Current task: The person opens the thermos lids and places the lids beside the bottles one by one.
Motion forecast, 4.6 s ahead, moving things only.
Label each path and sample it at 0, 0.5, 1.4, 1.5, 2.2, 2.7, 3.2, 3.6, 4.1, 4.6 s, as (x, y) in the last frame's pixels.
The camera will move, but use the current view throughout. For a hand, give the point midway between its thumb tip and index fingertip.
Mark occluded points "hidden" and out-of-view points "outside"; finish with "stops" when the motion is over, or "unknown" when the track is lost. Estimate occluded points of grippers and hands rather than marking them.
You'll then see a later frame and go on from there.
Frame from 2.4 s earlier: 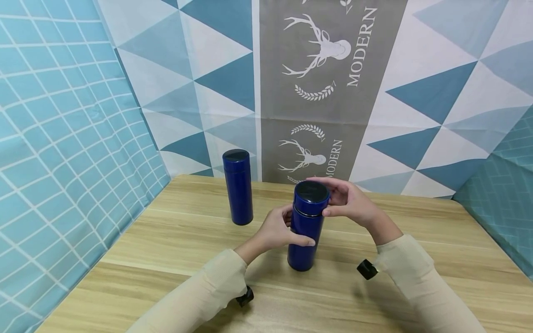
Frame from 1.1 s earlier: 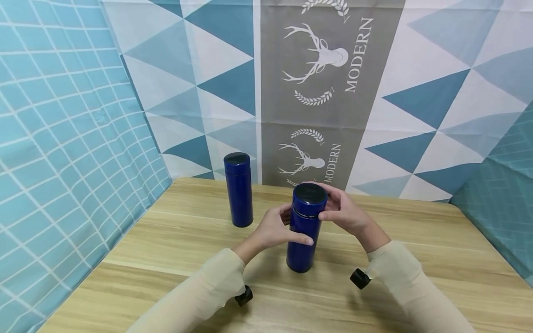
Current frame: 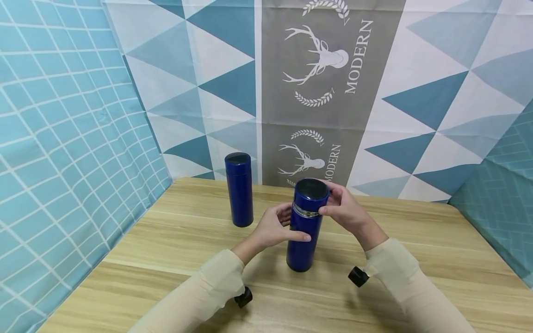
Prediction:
blue thermos bottle: (302, 239) (304, 237) (299, 224) (299, 222) (300, 211) (302, 203) (299, 201) stops
blue thermos lid with black top: (311, 194) (323, 184) (348, 186) (350, 188) (360, 202) (363, 214) (356, 226) (350, 229) stops
left hand: (303, 220) (303, 220) (296, 209) (296, 207) (297, 195) (299, 187) stops
right hand: (310, 198) (322, 187) (348, 188) (350, 189) (358, 201) (360, 212) (351, 224) (345, 228) (341, 229) (339, 229)

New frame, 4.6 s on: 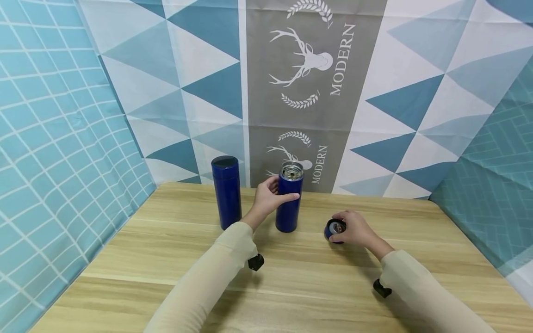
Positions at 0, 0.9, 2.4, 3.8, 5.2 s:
blue thermos bottle: (228, 199) (228, 199) (228, 199) (229, 200) (241, 214)
blue thermos lid with black top: (225, 166) (225, 166) (225, 166) (225, 166) (239, 175)
left hand: (286, 185) (266, 198) (220, 227) (224, 197) (236, 208)
right hand: (328, 229) (328, 230) (332, 227) (316, 205) (305, 206)

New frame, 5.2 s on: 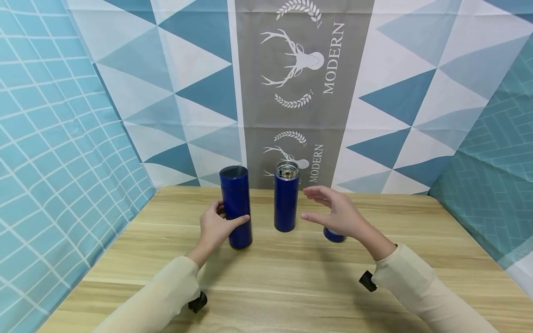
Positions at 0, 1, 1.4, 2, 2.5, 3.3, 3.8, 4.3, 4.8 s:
blue thermos bottle: (237, 215) (266, 230) (275, 235) (289, 239) stops
blue thermos lid with black top: (234, 177) (270, 192) (281, 197) (293, 201) (294, 202) stops
left hand: (233, 209) (262, 227) (271, 230) (286, 232) (289, 234) (291, 238) (294, 231) (294, 231) (294, 236)
right hand: (299, 205) (296, 206) (294, 206) (294, 203) (293, 205) (289, 208) stops

